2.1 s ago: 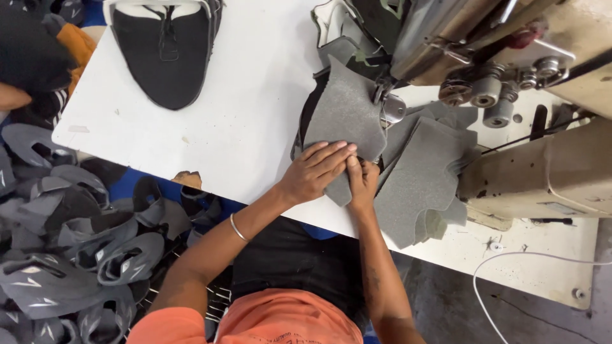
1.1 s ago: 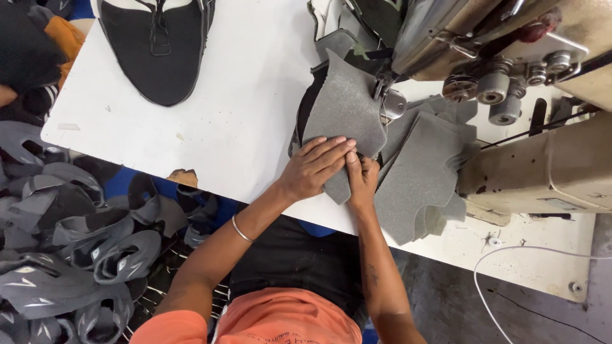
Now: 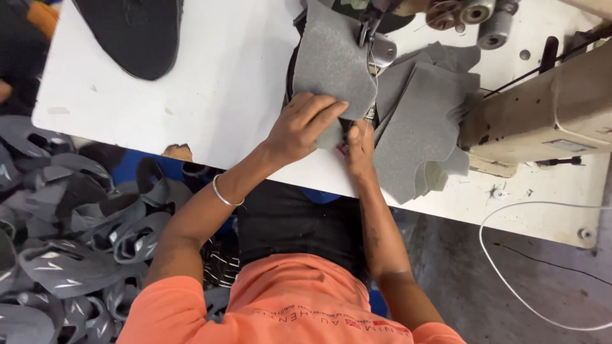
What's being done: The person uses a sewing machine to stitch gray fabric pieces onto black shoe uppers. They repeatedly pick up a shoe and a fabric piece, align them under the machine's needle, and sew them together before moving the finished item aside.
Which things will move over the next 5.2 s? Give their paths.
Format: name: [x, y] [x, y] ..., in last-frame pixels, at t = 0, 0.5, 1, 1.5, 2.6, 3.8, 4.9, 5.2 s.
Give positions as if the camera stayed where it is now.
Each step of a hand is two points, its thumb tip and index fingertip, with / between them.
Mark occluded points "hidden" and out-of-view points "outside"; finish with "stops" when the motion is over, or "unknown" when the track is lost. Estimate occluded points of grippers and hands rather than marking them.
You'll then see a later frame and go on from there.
gray fabric piece: [333, 67] [328, 68] [313, 66] [311, 44] [321, 44] [306, 39] [317, 63] [320, 54]
black shoe upper with green trim: [295, 75] [353, 110] [339, 96] [326, 82] [301, 108] [255, 51] [290, 94] [292, 85]
left hand: [331, 119]/[344, 101] [340, 121]/[346, 88] [317, 103]/[336, 89] [286, 53]/[331, 49] [321, 51]/[339, 35] [322, 66]/[335, 49] [361, 115]/[360, 102] [367, 106]/[365, 91]
right hand: [352, 128]/[343, 117] [333, 137]/[326, 126] [317, 144]/[314, 139] [286, 105]/[283, 99] [322, 87]/[364, 61] [312, 105]/[310, 98] [358, 116]/[356, 118] [357, 109]/[356, 111]

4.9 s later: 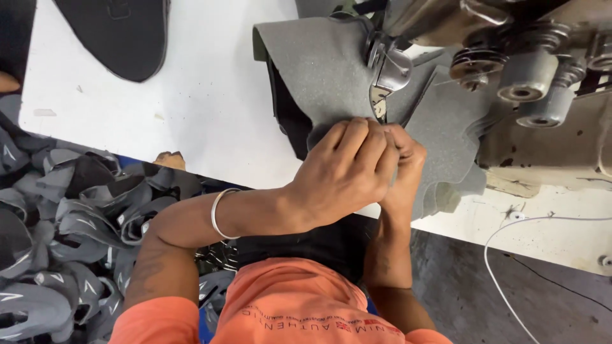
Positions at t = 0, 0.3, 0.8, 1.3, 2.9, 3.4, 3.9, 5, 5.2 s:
gray fabric piece: [325, 76] [328, 65] [328, 51] [334, 42] [342, 11] [350, 11] outside outside outside
black shoe upper with green trim: [291, 115] [291, 105] [268, 98] [296, 28] [365, 113] [344, 100] outside outside outside
left hand: [377, 150]/[377, 136] [385, 138]/[383, 120] [353, 104]/[364, 88] [338, 89]/[349, 75] [389, 59]/[389, 23] [362, 93]/[347, 2] outside outside outside
right hand: [372, 137]/[370, 139] [372, 130]/[370, 131] [328, 131]/[327, 120] [310, 108]/[299, 106] unknown

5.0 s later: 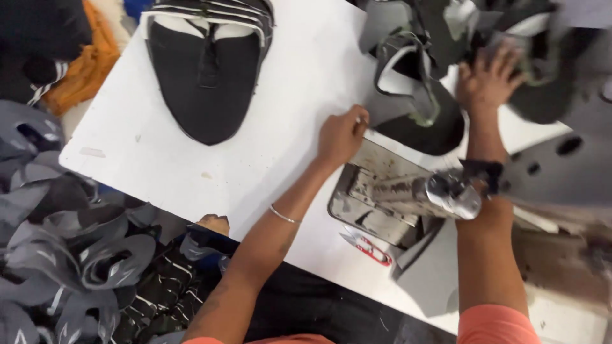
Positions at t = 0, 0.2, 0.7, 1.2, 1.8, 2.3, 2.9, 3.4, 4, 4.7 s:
gray fabric piece: [392, 100] [386, 112] [386, 112] [386, 112] [386, 112] [386, 112] [386, 112] [386, 112] [386, 112] hidden
black shoe upper with green trim: [423, 110] [417, 122] stops
black shoe upper with green trim: [207, 78] [207, 78] [207, 78] [207, 78] [207, 78] [201, 97] [280, 195] [266, 189] [286, 236] [304, 233]
gray fabric piece: [435, 277] [435, 277] [435, 277] [435, 277] [435, 277] [435, 277] [435, 277] [450, 260] [410, 310] [271, 283]
black shoe upper with gray lining attached: [535, 67] [551, 70] [551, 70] hidden hidden hidden hidden hidden hidden hidden
left hand: [362, 121]/[363, 117] [360, 126]/[363, 123] [363, 129]/[365, 125] [368, 129]/[372, 126] [361, 136]/[370, 136] [253, 119]/[228, 87] [267, 258]/[278, 218] [235, 217]/[249, 212] [270, 273]/[267, 255] [255, 273]/[255, 267]
right hand: [460, 67]/[484, 47] [468, 60]/[483, 66] [462, 85]/[481, 80] [502, 180]/[504, 183] [467, 250]/[488, 266] [467, 259]/[483, 271] [468, 267]/[480, 272] [467, 264]/[478, 268] [424, 320]/[430, 317] [309, 280]/[310, 272]

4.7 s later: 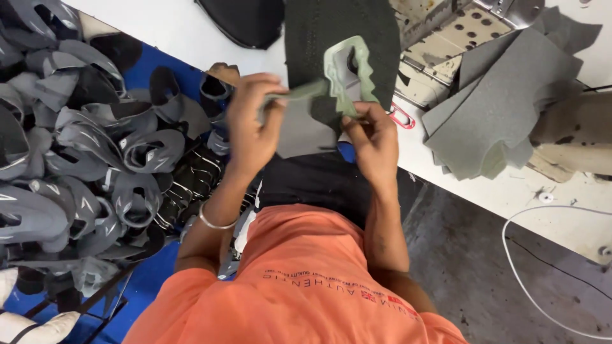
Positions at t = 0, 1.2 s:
black shoe upper with green trim: [342, 53] outside
gray fabric piece: [304, 124] [405, 110]
left hand: [287, 98]/[287, 94] [407, 78]/[419, 37]
right hand: [347, 119]/[348, 110] [418, 87]/[433, 66]

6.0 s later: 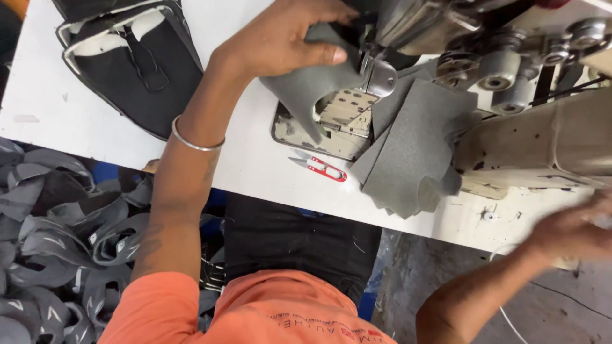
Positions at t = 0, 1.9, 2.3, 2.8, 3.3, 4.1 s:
black shoe upper with green trim: [339, 33] [276, 90] [293, 68] [285, 63] [321, 106] [296, 155]
gray fabric piece: [308, 86] [320, 101] [324, 109] [315, 105] [305, 67] [311, 78]
left hand: [341, 64]/[350, 22] [284, 8]/outside [320, 171]/[342, 156] [318, 150]/[339, 129] [282, 100]/[330, 88] [307, 101]/[335, 81]
right hand: [600, 180]/[594, 198] [338, 136]/[327, 136] [373, 161]/[344, 130] [304, 182]/[303, 176] [273, 124]/[274, 121] [306, 135]/[353, 105]

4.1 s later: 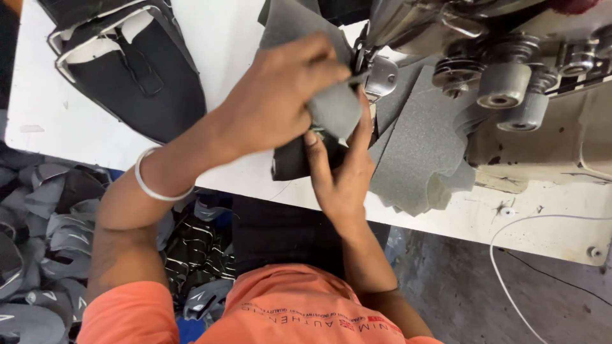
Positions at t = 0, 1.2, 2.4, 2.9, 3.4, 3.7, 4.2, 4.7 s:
black shoe upper with green trim: [301, 153] [294, 140] [236, 65] [278, 128] [281, 87] [323, 126] [315, 104] [262, 139]
gray fabric piece: [316, 67] [309, 58] [302, 55] [317, 95] [321, 64] [318, 50] [322, 47] [306, 22]
left hand: [311, 92]/[343, 70] [316, 87]/[334, 65] [308, 87]/[329, 77] [355, 146]/[357, 128] [348, 132]/[354, 107] [331, 101]/[339, 88] [328, 94]/[334, 86] [312, 84]/[331, 72]
right hand: [312, 131]/[363, 97] [324, 110]/[362, 90] [315, 117]/[316, 95] [359, 152]/[361, 150] [333, 128]/[356, 111] [329, 127]/[329, 103] [306, 115]/[295, 111] [313, 97]/[298, 118]

